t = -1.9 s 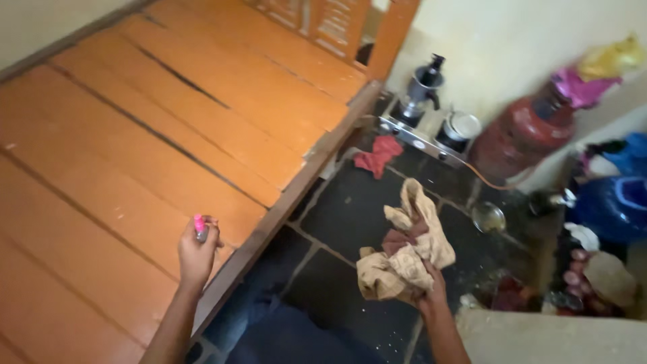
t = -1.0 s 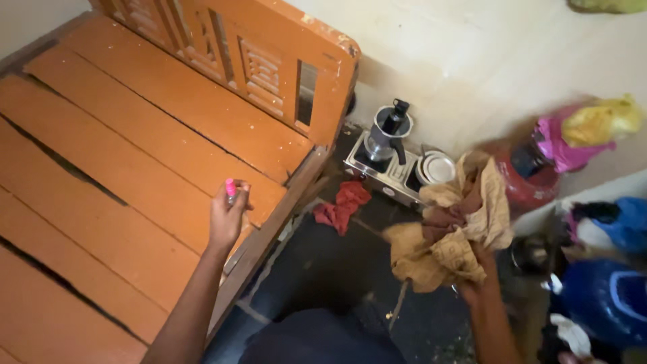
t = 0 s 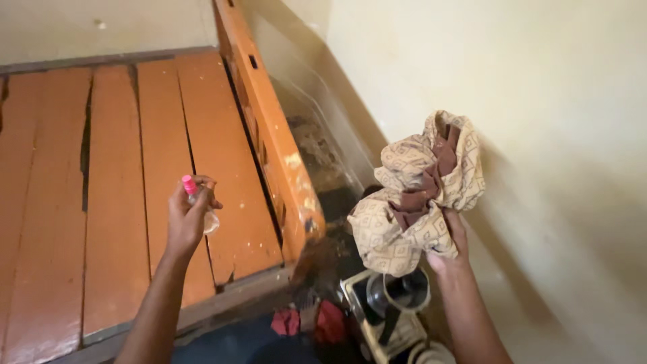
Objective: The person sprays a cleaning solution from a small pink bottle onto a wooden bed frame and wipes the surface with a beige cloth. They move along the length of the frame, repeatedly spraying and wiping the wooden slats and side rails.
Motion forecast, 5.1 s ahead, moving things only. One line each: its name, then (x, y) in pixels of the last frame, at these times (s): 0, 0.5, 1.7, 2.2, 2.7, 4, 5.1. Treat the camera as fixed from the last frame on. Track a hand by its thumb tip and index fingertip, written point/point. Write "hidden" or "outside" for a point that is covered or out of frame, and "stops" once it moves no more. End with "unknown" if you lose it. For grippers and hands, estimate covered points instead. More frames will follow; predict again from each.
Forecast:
small clear spray bottle with pink cap: (196, 197) (240, 144) (278, 154) (294, 136) (282, 103) (277, 116) (271, 114)
beige and brown patterned cloth: (418, 194) (377, 80) (312, 84) (297, 4) (291, 1) (323, 88) (297, 23)
left hand: (211, 186)/(213, 184) (246, 131)/(245, 130) (282, 140)/(278, 145) (295, 123)/(292, 130) (282, 93)/(278, 100) (277, 104)/(272, 113) (273, 103)/(269, 113)
right hand: (448, 204)/(431, 191) (400, 75)/(385, 71) (325, 100)/(314, 70) (292, 3)/outside outside (334, 107)/(304, 89) (294, 29)/(282, 8)

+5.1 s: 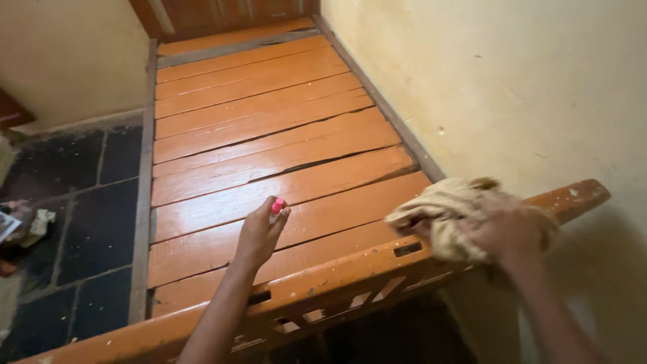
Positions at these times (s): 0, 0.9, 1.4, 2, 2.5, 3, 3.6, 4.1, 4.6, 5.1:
small clear spray bottle with pink cap: (276, 210) (252, 206) (262, 198) (266, 202) (262, 200) (270, 202) (263, 202) (266, 200) (274, 202) (269, 203)
beige and brown patterned cloth: (468, 219) (454, 218) (523, 219) (329, 269) (518, 227) (418, 245) (397, 237) (526, 203) (396, 241) (368, 249)
left hand: (289, 209)/(281, 210) (267, 200)/(264, 205) (276, 194)/(272, 198) (280, 199)/(275, 198) (277, 198)/(273, 198) (282, 201)/(278, 202) stops
right hand: (453, 218)/(479, 194) (454, 218)/(474, 206) (516, 216)/(548, 200) (306, 290)/(327, 248) (523, 230)/(557, 221) (416, 256)/(445, 241) (406, 246)/(427, 231) (529, 197)/(565, 192) (387, 240)/(414, 218) (360, 248)/(384, 212)

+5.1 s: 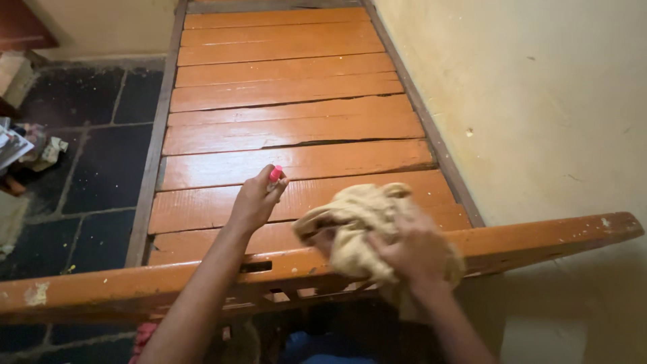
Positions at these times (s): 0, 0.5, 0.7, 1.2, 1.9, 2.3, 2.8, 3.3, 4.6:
small clear spray bottle with pink cap: (274, 180) (275, 174) (278, 173) (281, 177) (284, 172) (292, 172) (285, 172) (288, 170) (294, 177)
beige and brown patterned cloth: (372, 236) (563, 209) (536, 221) (357, 249) (527, 265) (471, 236) (324, 253) (494, 242) (473, 256)
left hand: (287, 179)/(280, 181) (288, 173)/(282, 175) (289, 175)/(282, 174) (291, 178)/(284, 178) (294, 175)/(288, 172) (304, 175)/(295, 173) (297, 172)/(293, 172) (300, 171)/(293, 173) (304, 180)/(296, 177)
right hand: (364, 234)/(392, 199) (564, 201)/(603, 203) (552, 212)/(584, 220) (344, 258)/(373, 226) (540, 276)/(594, 264) (472, 237)/(505, 226) (310, 283)/(331, 246) (514, 287)/(558, 256) (514, 273)/(547, 251)

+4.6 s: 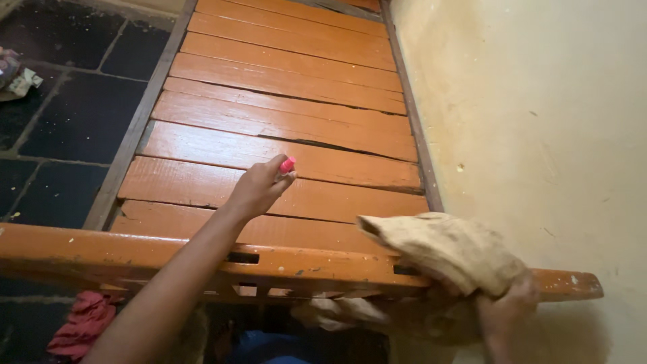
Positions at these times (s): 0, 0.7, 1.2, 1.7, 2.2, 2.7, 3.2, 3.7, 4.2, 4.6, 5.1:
beige and brown patterned cloth: (445, 261) (497, 257) (383, 249) (483, 250) (496, 240) (372, 240) (447, 242) (509, 255) (433, 261) (359, 254) (500, 238)
right hand: (480, 278)/(510, 260) (510, 250)/(526, 252) (402, 257)/(410, 231) (497, 261)/(505, 245) (509, 229)/(518, 220) (378, 232)/(386, 224) (489, 254)/(501, 229) (529, 237)/(548, 244) (348, 241)/(353, 241) (348, 267)/(351, 232) (520, 233)/(540, 226)

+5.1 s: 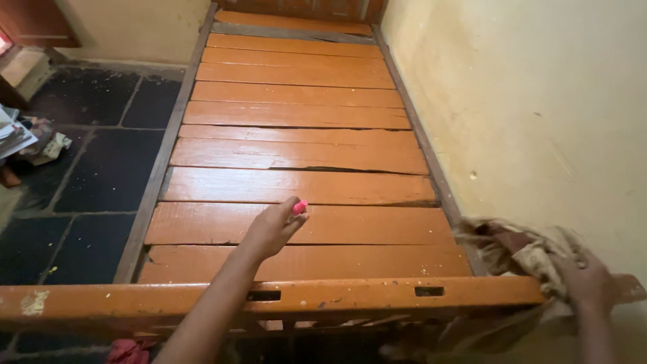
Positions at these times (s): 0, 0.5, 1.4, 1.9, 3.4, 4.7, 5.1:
small clear spray bottle with pink cap: (297, 211) (301, 205) (288, 202) (293, 205) (285, 206) (292, 204) (306, 200)
beige and brown patterned cloth: (526, 263) (490, 280) (414, 263) (548, 253) (560, 253) (504, 253) (447, 246)
left hand: (307, 216)/(297, 212) (308, 210)/(298, 204) (300, 208)/(290, 204) (305, 209)/(296, 205) (296, 211)/(288, 203) (304, 209)/(296, 206) (318, 204)/(309, 201)
right hand: (547, 258)/(570, 249) (441, 267)/(439, 269) (450, 278)/(465, 256) (560, 246)/(591, 240) (565, 243)/(603, 248) (522, 220)/(545, 241) (457, 242)/(474, 246)

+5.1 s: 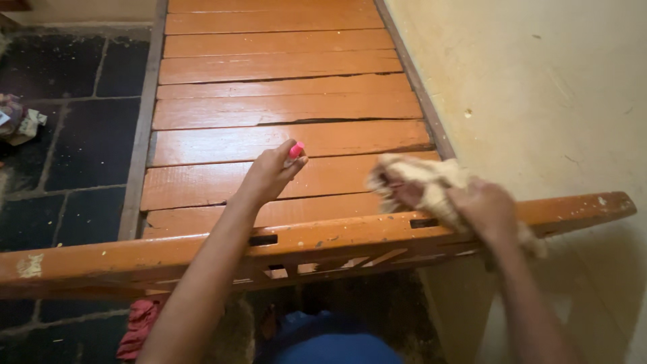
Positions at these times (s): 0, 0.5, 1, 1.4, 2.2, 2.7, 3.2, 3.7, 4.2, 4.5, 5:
small clear spray bottle with pink cap: (294, 156) (284, 154) (281, 155) (288, 154) (295, 155) (296, 156) (303, 161) (287, 157) (302, 165) (304, 162) (322, 173)
beige and brown patterned cloth: (440, 194) (319, 227) (479, 200) (470, 191) (451, 183) (601, 161) (638, 167) (546, 93) (481, 190) (484, 179) (487, 162)
left hand: (306, 159)/(297, 157) (298, 155)/(292, 153) (297, 156)/(292, 157) (303, 155)/(297, 155) (310, 156)/(302, 155) (310, 159)/(301, 157) (315, 167)/(307, 163) (302, 158)/(296, 158) (317, 169)/(311, 168) (318, 164)/(313, 164) (334, 182)/(335, 177)
right hand: (450, 189)/(467, 192) (311, 214)/(335, 208) (509, 171)/(523, 195) (472, 174)/(496, 182) (505, 156)/(503, 146) outside outside (494, 137)/(510, 121) (491, 208)/(521, 186) (488, 204)/(520, 186) (526, 174)/(546, 162)

